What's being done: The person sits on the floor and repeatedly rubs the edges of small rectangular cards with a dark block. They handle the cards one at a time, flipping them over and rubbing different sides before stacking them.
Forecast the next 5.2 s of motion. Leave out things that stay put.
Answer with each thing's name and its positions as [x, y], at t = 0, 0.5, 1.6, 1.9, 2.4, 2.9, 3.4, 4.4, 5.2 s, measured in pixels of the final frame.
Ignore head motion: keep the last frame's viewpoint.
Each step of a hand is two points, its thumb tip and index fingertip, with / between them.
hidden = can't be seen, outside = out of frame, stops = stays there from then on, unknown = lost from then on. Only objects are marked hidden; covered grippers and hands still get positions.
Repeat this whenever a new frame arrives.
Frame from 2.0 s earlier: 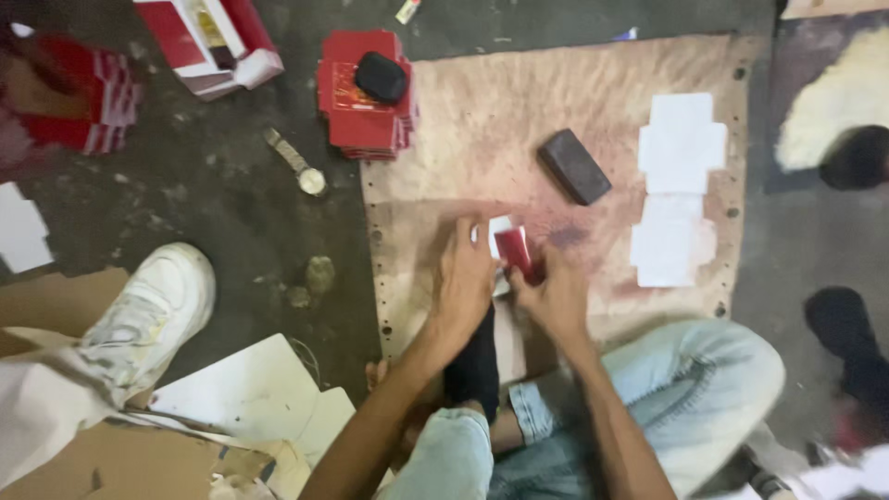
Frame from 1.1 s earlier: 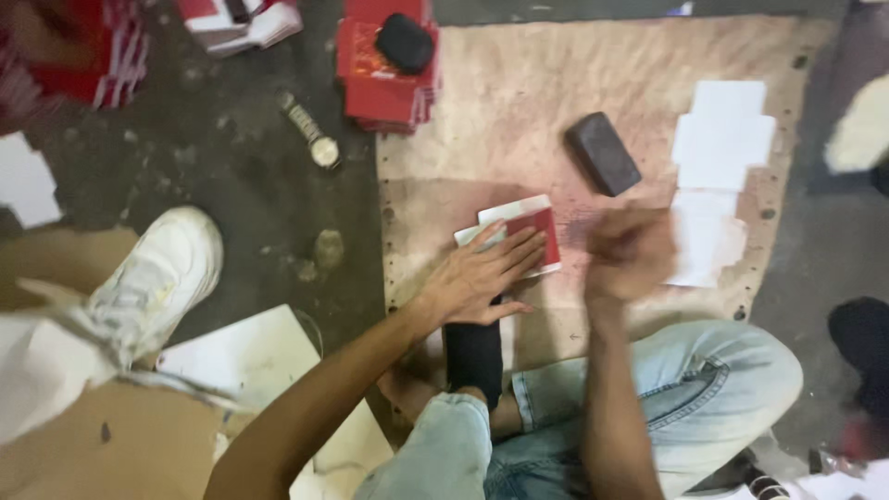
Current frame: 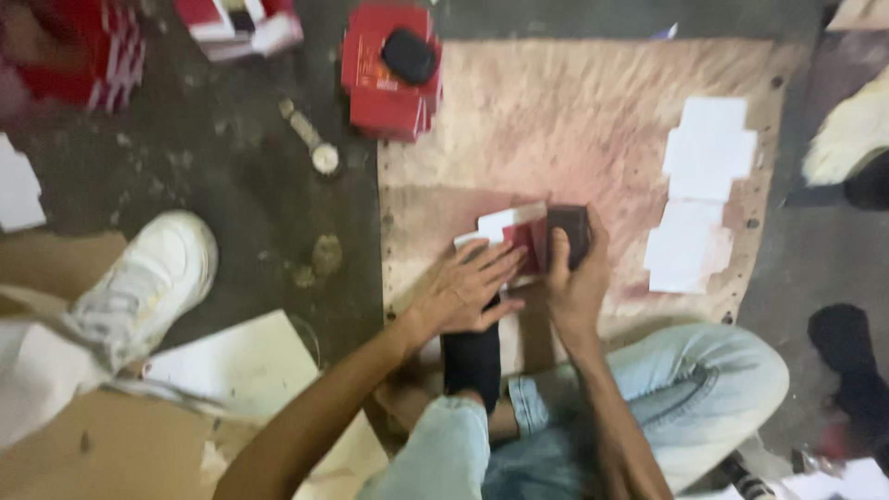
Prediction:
dark rectangular block: [567, 233] [629, 182] [683, 196] stops
bunch of red and white cards: [508, 240] [570, 203] [629, 284] [658, 311] [590, 342] [554, 336] [571, 291] [554, 275] [567, 283]
left hand: [518, 308]/[514, 264] [576, 268]/[573, 224] [659, 304]/[638, 231] [610, 304]/[602, 287] [540, 364]/[576, 326] [507, 368]/[537, 327] [555, 343]/[556, 297] [560, 287]/[547, 272] [588, 279]/[569, 265]
right hand: [546, 218]/[576, 192] [625, 167]/[649, 144] [634, 312]/[636, 281] [684, 351]/[745, 280] [636, 373]/[632, 282] [586, 369]/[605, 318] [597, 297]/[607, 290] [572, 306]/[573, 267] [678, 161]/[684, 142]

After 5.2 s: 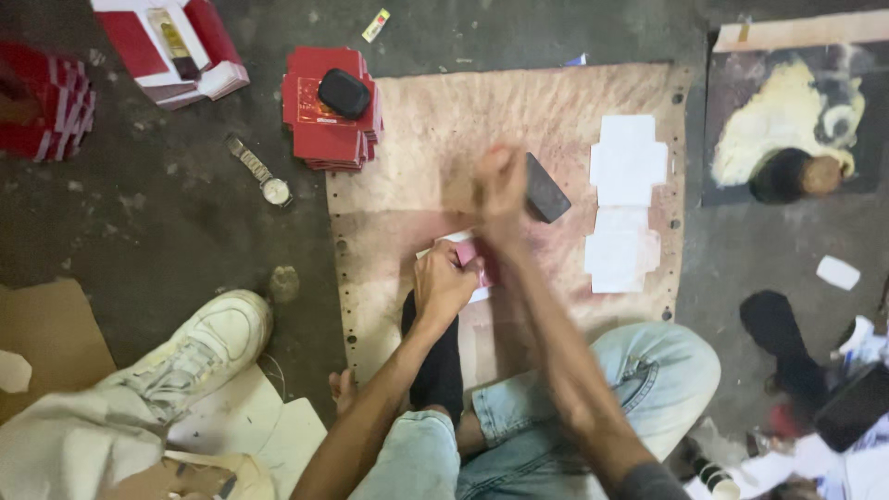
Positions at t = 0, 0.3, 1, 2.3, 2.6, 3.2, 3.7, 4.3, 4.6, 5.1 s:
dark rectangular block: [543, 189] [543, 189] [543, 189] [543, 189] [527, 178] [495, 244] [504, 253] [497, 212] [535, 170] [535, 170]
bunch of red and white cards: [460, 265] [464, 265] [472, 266] [465, 259] [465, 260] [451, 260] [458, 259] [462, 264] [465, 256] [476, 198]
left hand: [475, 259]/[460, 251] [482, 261]/[464, 255] [480, 267]/[463, 252] [479, 326]/[477, 263] [482, 326]/[479, 265] [473, 323]/[464, 276] [469, 324]/[459, 278] [463, 301]/[437, 257] [499, 281]/[445, 238] [428, 208]/[419, 189]
right hand: [476, 152]/[481, 139] [574, 204]/[566, 204] [646, 263]/[609, 254] [550, 209]/[522, 227] [510, 184]/[538, 157] [490, 242]/[510, 216] [485, 246]/[511, 218] [493, 235]/[502, 200] [480, 276]/[494, 241] [493, 184]/[501, 164]

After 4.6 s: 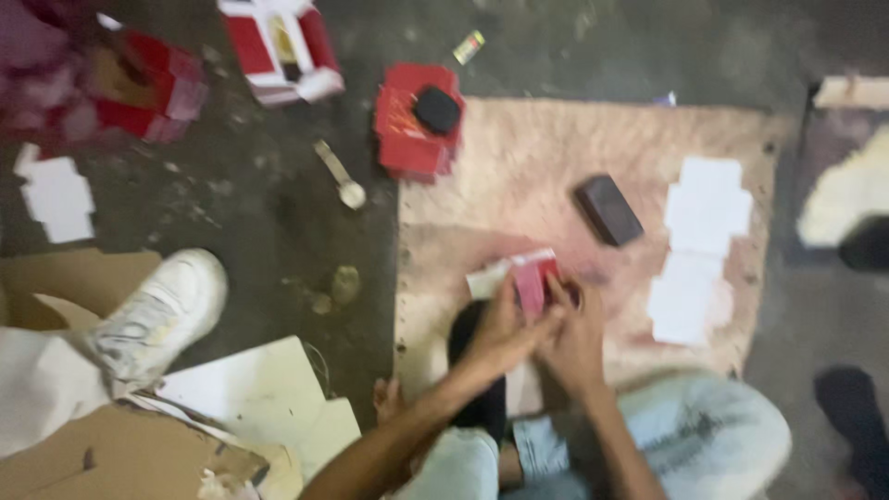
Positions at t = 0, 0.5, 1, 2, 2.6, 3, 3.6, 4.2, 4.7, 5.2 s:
bunch of red and white cards: [520, 282] [535, 227] [606, 88] stops
bunch of red and white cards: hidden hidden hidden [543, 278] [518, 293] [496, 320] [527, 293] [498, 290] [517, 288] [524, 287]
small black rounded case: [436, 110] [436, 110] [431, 102] [411, 130] stops
left hand: [559, 315]/[507, 262] [501, 232]/[495, 212] [448, 134]/[419, 70] [516, 283]/[522, 258] [494, 307]/[499, 269] [465, 340]/[489, 313] [502, 318]/[514, 287] [487, 299]/[480, 292] [514, 332]/[537, 302] [528, 342]/[553, 294]
right hand: [540, 306]/[561, 274] [570, 217]/[581, 198] [477, 94]/[477, 96] [561, 280]/[569, 259] [530, 310]/[551, 280] [544, 338]/[527, 275] [548, 290]/[564, 287] [499, 314]/[506, 293] [531, 309]/[532, 274] [588, 287]/[592, 256]

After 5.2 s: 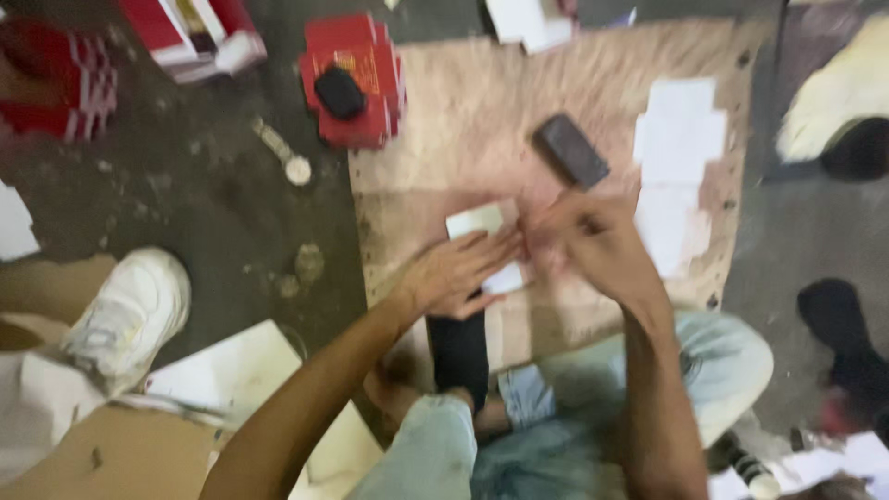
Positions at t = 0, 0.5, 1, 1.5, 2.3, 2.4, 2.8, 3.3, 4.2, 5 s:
dark rectangular block: [571, 151] [571, 151] [571, 151] [571, 151] [571, 151] [571, 151] [562, 140] [516, 225] [557, 159] [578, 145]
bunch of red and white cards: [488, 244] [490, 243] [488, 241] [481, 237] [494, 237] [499, 245] [494, 236] [481, 243] [491, 245] [511, 224]
left hand: [498, 300]/[517, 248] [496, 302]/[516, 251] [521, 350]/[531, 276] [530, 339]/[523, 263] [513, 289]/[518, 214] [519, 288]/[523, 212] [517, 290]/[515, 218] [495, 294]/[470, 221] [489, 272]/[468, 230] [485, 241]/[453, 206]
right hand: [549, 236]/[549, 203] [621, 216]/[623, 201] [625, 208]/[602, 200] [553, 192]/[547, 183] [551, 246]/[576, 181] [529, 217]/[595, 137] [541, 156]/[573, 113] [513, 225]/[539, 192] [546, 192]/[561, 158] [526, 238]/[530, 218]

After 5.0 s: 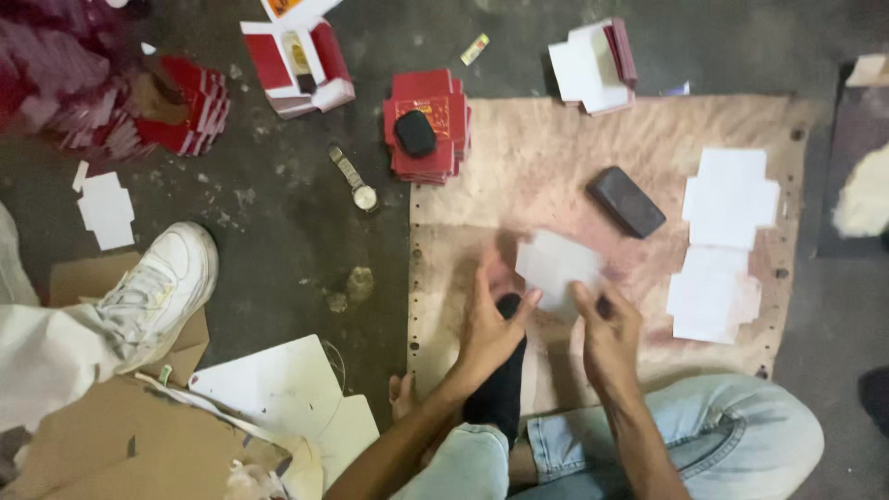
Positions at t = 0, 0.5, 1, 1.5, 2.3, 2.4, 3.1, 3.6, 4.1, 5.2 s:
bunch of red and white cards: [558, 271] [509, 325] [519, 323] [531, 281] [518, 287] [524, 287] [524, 285] [545, 288] [541, 287] [534, 285]
left hand: [533, 284]/[505, 248] [476, 354]/[496, 327] [486, 354]/[502, 322] [522, 334]/[516, 295] [522, 305]/[511, 295] [542, 307]/[530, 289] [552, 296]/[533, 273] [559, 293]/[531, 264] [558, 293]/[531, 260] [546, 365]/[555, 301]
right hand: [571, 287]/[576, 268] [537, 370]/[533, 286] [554, 337]/[559, 326] [560, 314]/[564, 293] [542, 316]/[540, 283] [548, 321]/[547, 287] [574, 190]/[593, 164] [818, 325]/[793, 311] [646, 250]/[623, 256] [623, 243]/[605, 264]

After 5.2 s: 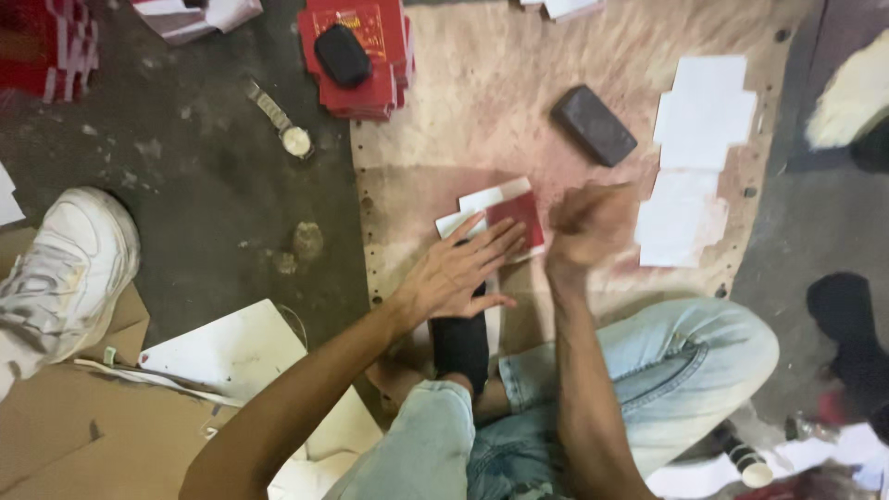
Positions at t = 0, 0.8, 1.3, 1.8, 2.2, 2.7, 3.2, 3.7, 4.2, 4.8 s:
dark rectangular block: [594, 125] [555, 208] [544, 199] [528, 226] [594, 133] stops
bunch of red and white cards: [496, 222] [493, 222] [490, 224] [486, 222] [493, 224] [514, 237] [476, 273] [480, 269] [496, 222] [471, 232]
left hand: [511, 304]/[518, 237] [505, 293]/[501, 244] [498, 289]/[498, 240] [488, 281]/[485, 243] [524, 267]/[485, 211] [474, 251]/[469, 230] [444, 282]/[469, 257] [444, 297]/[469, 261] [486, 275]/[482, 234] [456, 241]/[465, 230]
right hand: [588, 171]/[569, 195] [542, 208]/[566, 183] [530, 212]/[551, 188] [512, 238]/[554, 206] [557, 188]/[574, 164] [535, 264]/[559, 219] [515, 300]/[491, 220] [516, 283]/[531, 264] [535, 242]/[534, 215] [470, 261]/[477, 227]

